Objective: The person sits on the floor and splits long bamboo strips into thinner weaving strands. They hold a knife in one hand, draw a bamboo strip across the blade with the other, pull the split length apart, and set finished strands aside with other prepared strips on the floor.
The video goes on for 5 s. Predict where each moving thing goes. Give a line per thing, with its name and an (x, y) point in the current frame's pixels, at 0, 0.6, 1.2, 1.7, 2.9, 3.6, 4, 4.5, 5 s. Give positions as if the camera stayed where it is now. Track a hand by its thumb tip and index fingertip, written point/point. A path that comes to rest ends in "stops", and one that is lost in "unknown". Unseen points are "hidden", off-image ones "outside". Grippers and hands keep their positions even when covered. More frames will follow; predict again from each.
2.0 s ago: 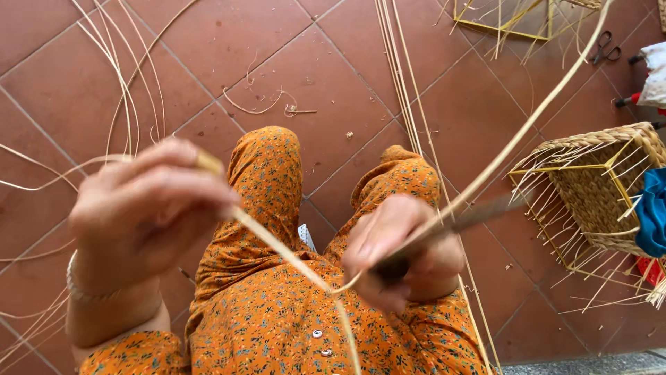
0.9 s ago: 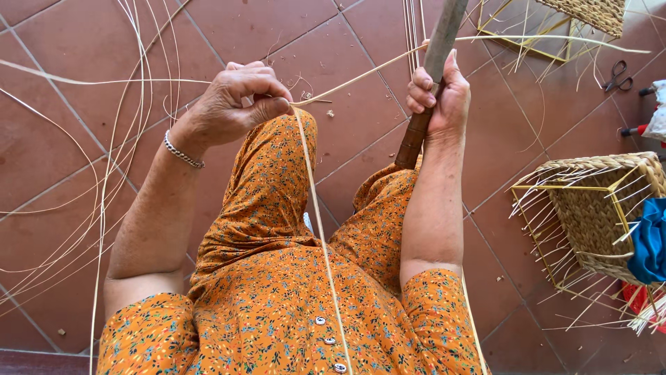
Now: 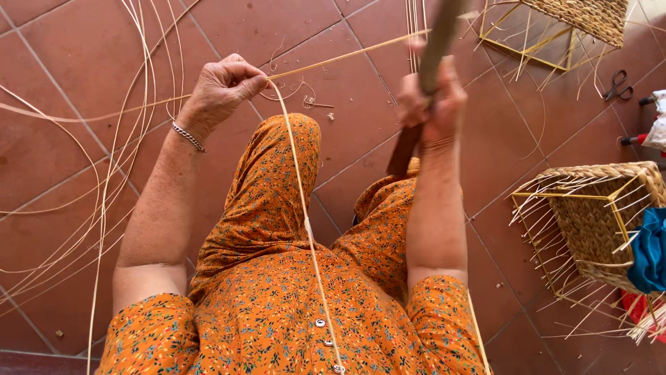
wooden-handled knife: (427, 83) (346, 96) (353, 93) (358, 92) (299, 298) (341, 321) (427, 131) (414, 80) (411, 65)
long bamboo strip: (281, 76) (318, 72) (291, 80) (292, 71) (332, 284) (309, 308) (307, 179) (295, 116) (283, 94)
left hand: (283, 75)/(284, 76) (324, 66)/(324, 63) (301, 71)/(301, 72) (289, 64)/(292, 67) (302, 277)/(296, 242) (282, 297)/(280, 261) (293, 188)/(276, 176) (282, 122)/(276, 112) (261, 98)/(258, 93)
right hand: (451, 53)/(412, 39) (353, 67)/(320, 62) (349, 42)/(322, 48) (362, 43)/(331, 44) (376, 263)/(325, 269) (393, 300)/(325, 306) (452, 161)/(395, 141) (438, 70)/(404, 51) (436, 42)/(410, 26)

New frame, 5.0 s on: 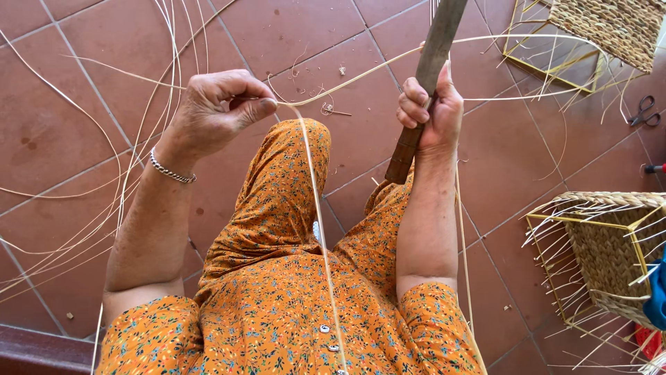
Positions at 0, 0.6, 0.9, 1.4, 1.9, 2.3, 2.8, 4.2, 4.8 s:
wooden-handled knife: (427, 83) (319, 117) (327, 108) (342, 95) (354, 96) (360, 97) (350, 110) (331, 125) (315, 115)
long bamboo strip: (296, 104) (296, 98) (295, 95) (296, 86) (285, 88) (278, 91) (291, 88) (320, 89) (309, 97)
left hand: (273, 107)/(271, 102) (279, 99)/(278, 95) (283, 99)/(281, 94) (295, 87)/(298, 84) (289, 84)/(291, 84) (278, 85)/(278, 88) (301, 76)/(301, 80) (326, 84)/(325, 88) (322, 87)/(316, 94)
right hand: (453, 62)/(428, 44) (341, 105)/(302, 93) (343, 93)/(302, 90) (355, 67)/(321, 66) (361, 52)/(332, 48) (369, 48)/(343, 48) (358, 64)/(329, 70) (321, 87)/(300, 86) (308, 90)/(295, 83)

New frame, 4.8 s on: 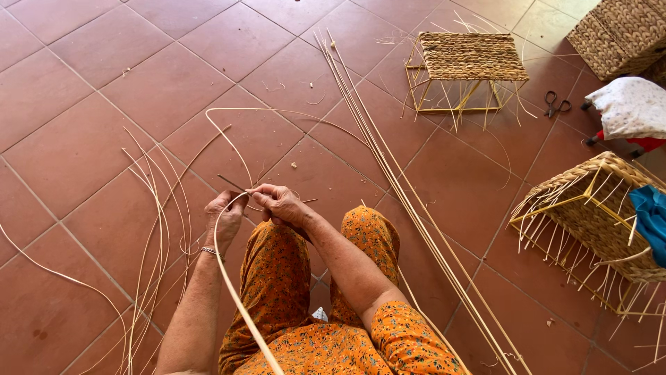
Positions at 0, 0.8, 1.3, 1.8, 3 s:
wooden-handled knife: (260, 202) (283, 212) (285, 189) (273, 217) (265, 194)
long bamboo strip: (250, 191) (207, 159) (245, 179) (247, 203) (229, 218)
left hand: (255, 180)/(254, 186) (175, 176)/(182, 175) (221, 204)/(222, 202) (231, 225)/(233, 222) (184, 281)/(189, 279)
right hand: (247, 186)/(237, 185) (266, 208)/(268, 209) (284, 182)/(270, 157) (267, 207)/(253, 193) (260, 187)/(259, 176)

